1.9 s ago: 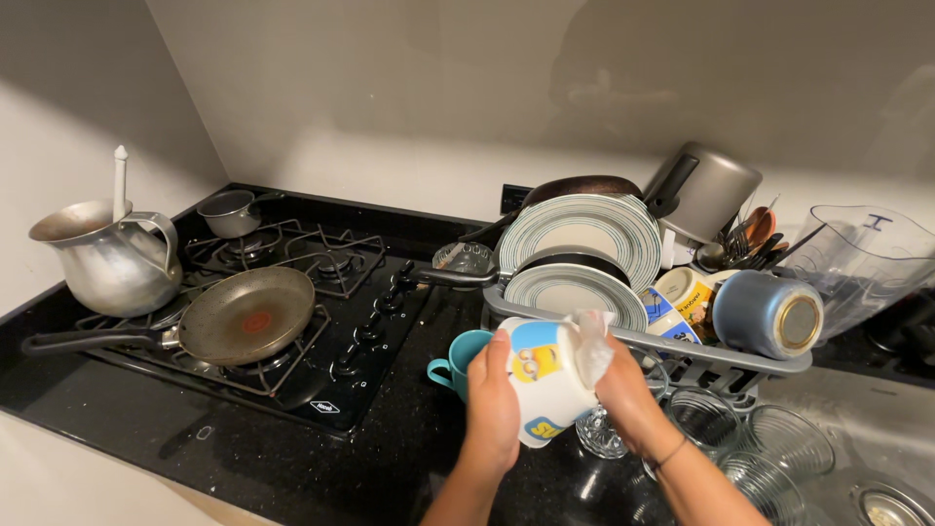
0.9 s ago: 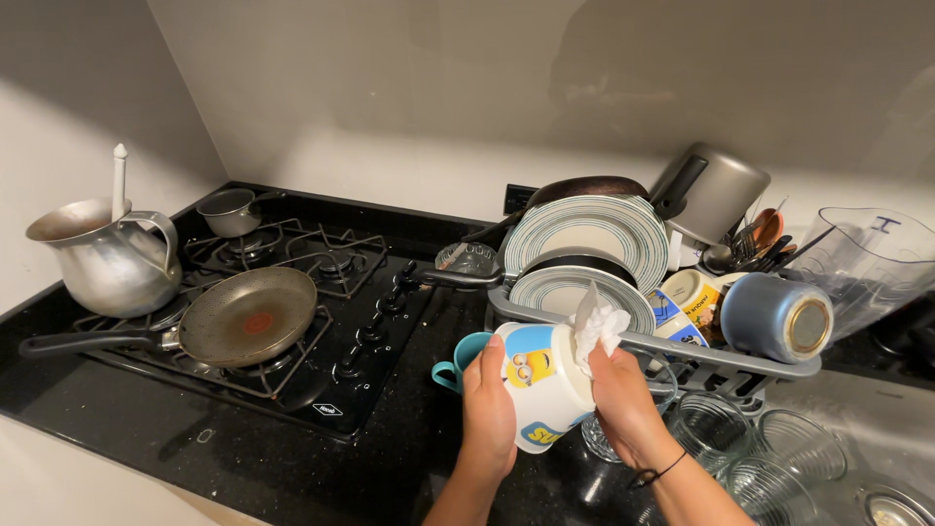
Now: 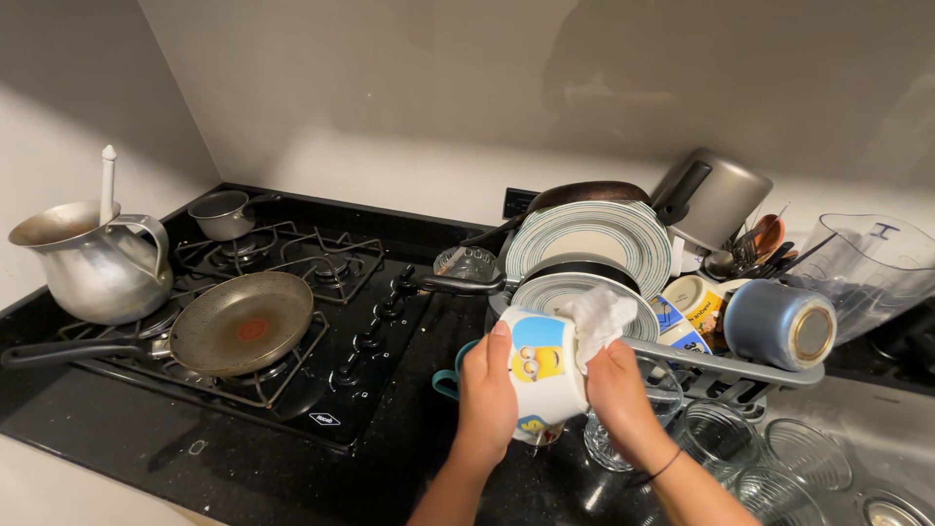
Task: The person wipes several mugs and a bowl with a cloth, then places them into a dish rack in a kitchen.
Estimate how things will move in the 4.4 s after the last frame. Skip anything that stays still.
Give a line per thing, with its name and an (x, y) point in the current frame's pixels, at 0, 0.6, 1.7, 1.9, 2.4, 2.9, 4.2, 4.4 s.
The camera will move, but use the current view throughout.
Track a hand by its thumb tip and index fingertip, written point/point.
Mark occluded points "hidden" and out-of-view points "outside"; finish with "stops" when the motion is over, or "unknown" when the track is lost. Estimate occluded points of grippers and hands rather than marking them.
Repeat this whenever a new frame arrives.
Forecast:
white bowl with cartoon print: (541, 368) (539, 332) (536, 364) (526, 378) (509, 382) (499, 376) (423, 455) (429, 454)
white paper towel: (600, 320) (613, 360) (601, 350) (584, 350) (541, 347) (528, 357) (434, 470) (428, 467)
left hand: (499, 327)/(529, 350) (567, 379)/(538, 391) (536, 442)/(523, 366) (518, 466)/(459, 307) (517, 437)/(492, 322) (495, 441)/(473, 320) (429, 525)/(384, 424) (432, 519)/(390, 432)
right hand: (579, 338)/(558, 363) (593, 363)/(565, 353) (577, 365)/(570, 354) (561, 366)/(557, 362) (516, 370)/(502, 363) (498, 422)/(500, 400) outside (408, 519)/outside

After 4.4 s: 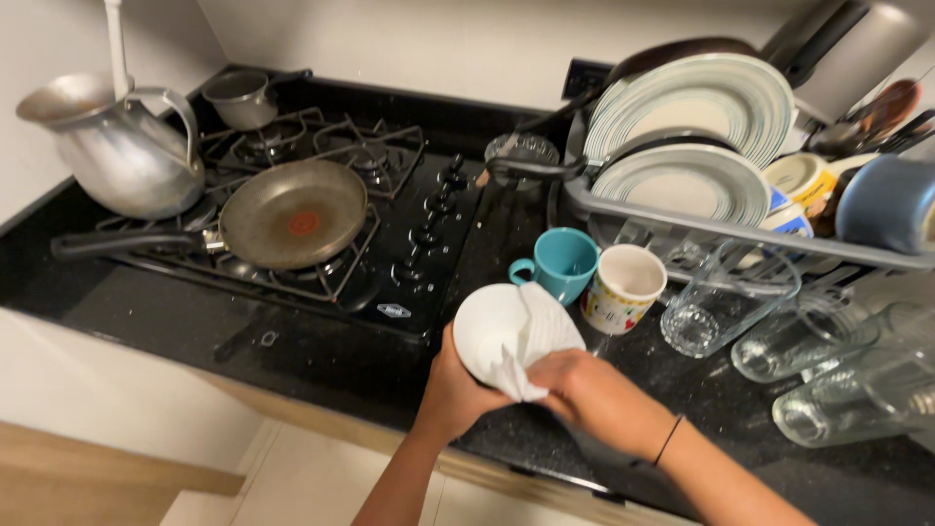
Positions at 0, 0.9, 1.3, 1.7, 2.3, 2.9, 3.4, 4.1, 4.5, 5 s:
white paper towel: (532, 348) (549, 324) (609, 295) (883, 206) outside outside outside outside outside outside
small blue pot: (891, 205) (891, 205) (891, 205) (891, 205) (891, 205) (890, 204) (890, 200) (930, 168) (934, 166) (906, 178)
left hand: (521, 397)/(467, 319) (521, 385)/(452, 302) (486, 325)/(426, 253) (733, 230)/(696, 184) outside/(921, 133) outside/(839, 167) outside/(861, 173) outside outside (925, 186)/(882, 159)
right hand: (519, 395)/(540, 406) (545, 365)/(547, 371) (623, 272)/(620, 292) outside outside outside outside outside outside (930, 176)/outside

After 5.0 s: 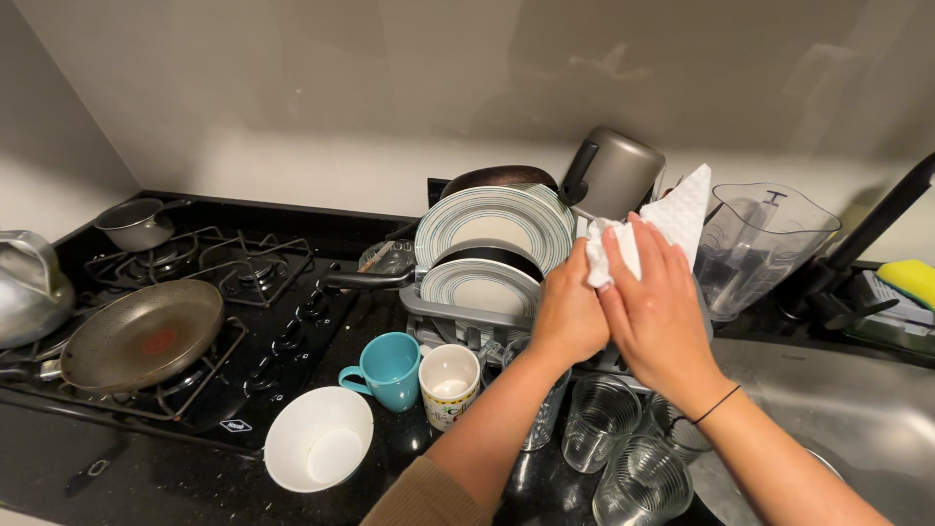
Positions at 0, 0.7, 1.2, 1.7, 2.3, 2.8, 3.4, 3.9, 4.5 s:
white paper towel: (650, 229) (656, 242) (591, 269) (557, 283) (569, 272) (602, 263) (621, 257) (614, 270) (607, 284)
small blue pot: (646, 276) (626, 290) (578, 334) (555, 341) (565, 340) (541, 286) (556, 272) (562, 286) (516, 321)
left hand: (625, 289)/(599, 266) (633, 348)/(592, 283) (586, 287)/(585, 298) (555, 274)/(570, 282) (532, 286)/(549, 297) (479, 267)/(485, 265) (530, 256)/(551, 252) (548, 396)/(473, 253) (531, 381)/(461, 270)
right hand: (607, 284)/(604, 229) (649, 249)/(649, 268) (595, 284)/(571, 285) (556, 311)/(555, 269) (564, 276)/(587, 308) (596, 283)/(592, 322) (583, 243)/(566, 250) (618, 269)/(573, 265) (613, 289)/(603, 277)

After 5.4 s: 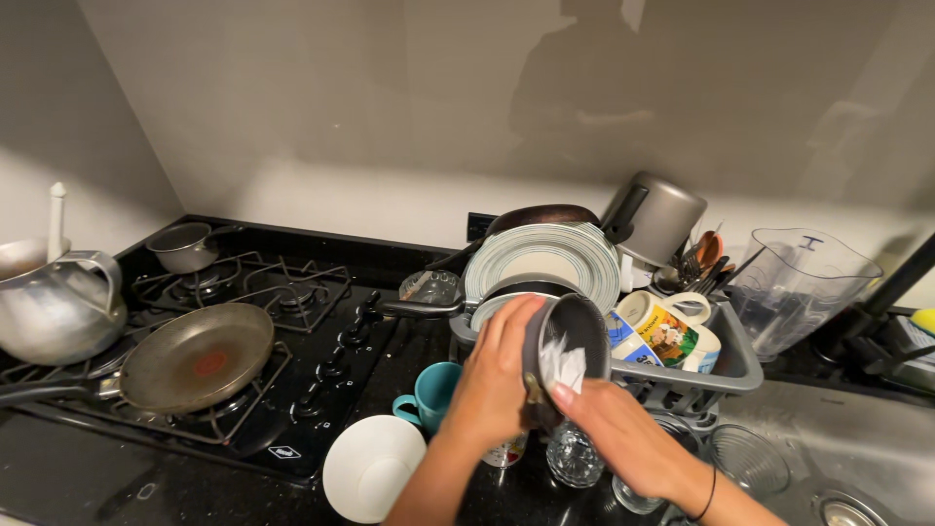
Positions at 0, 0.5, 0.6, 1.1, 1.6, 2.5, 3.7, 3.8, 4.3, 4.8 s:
white bowl with cartoon print: (373, 468) (373, 468) (373, 468) (373, 468) (373, 468) (373, 468) (373, 468) (373, 468) (374, 460) (365, 448)
white paper towel: (562, 365) (542, 334) (506, 322) (408, 340) (508, 341) (531, 353) (575, 351) (577, 354) (553, 365) (566, 380)
small blue pot: (564, 354) (517, 327) (481, 328) (336, 351) (359, 356) (402, 350) (410, 358) stops
left hand: (550, 377)/(540, 302) (517, 386)/(486, 296) (500, 391)/(452, 296) (364, 391)/(302, 331) (376, 390)/(343, 345) (412, 385)/(392, 339) (386, 410)/(368, 352) (361, 391)/(356, 365) (351, 437)/(355, 430) (337, 423)/(337, 413)
right hand: (556, 387)/(594, 418) (498, 363)/(558, 386) (470, 358)/(502, 360) (409, 361)/(404, 365) (496, 339)/(491, 357) (519, 348)/(516, 363) (565, 344)/(563, 345) (568, 346)/(564, 350) (544, 357)/(540, 366) (560, 369)/(557, 369)

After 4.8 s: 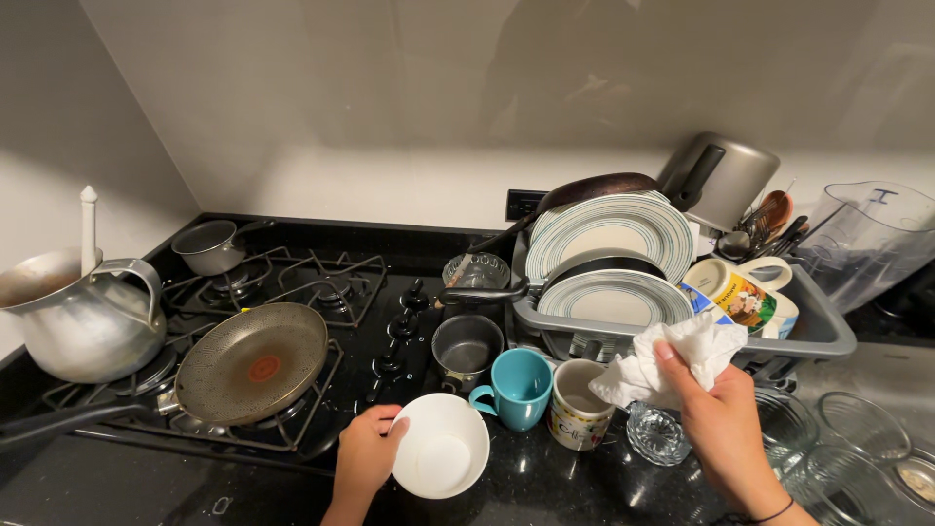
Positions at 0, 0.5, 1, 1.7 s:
white bowl with cartoon print: (438, 446) (470, 447) hidden hidden
white paper towel: (668, 362) (857, 296) outside (904, 280)
left hand: (404, 422)/(399, 411) (513, 297)/(500, 288) (758, 272)/(738, 251) (799, 265)/(762, 275)
right hand: (662, 351)/(653, 351) (854, 285)/(846, 276) outside (907, 264)/(893, 279)

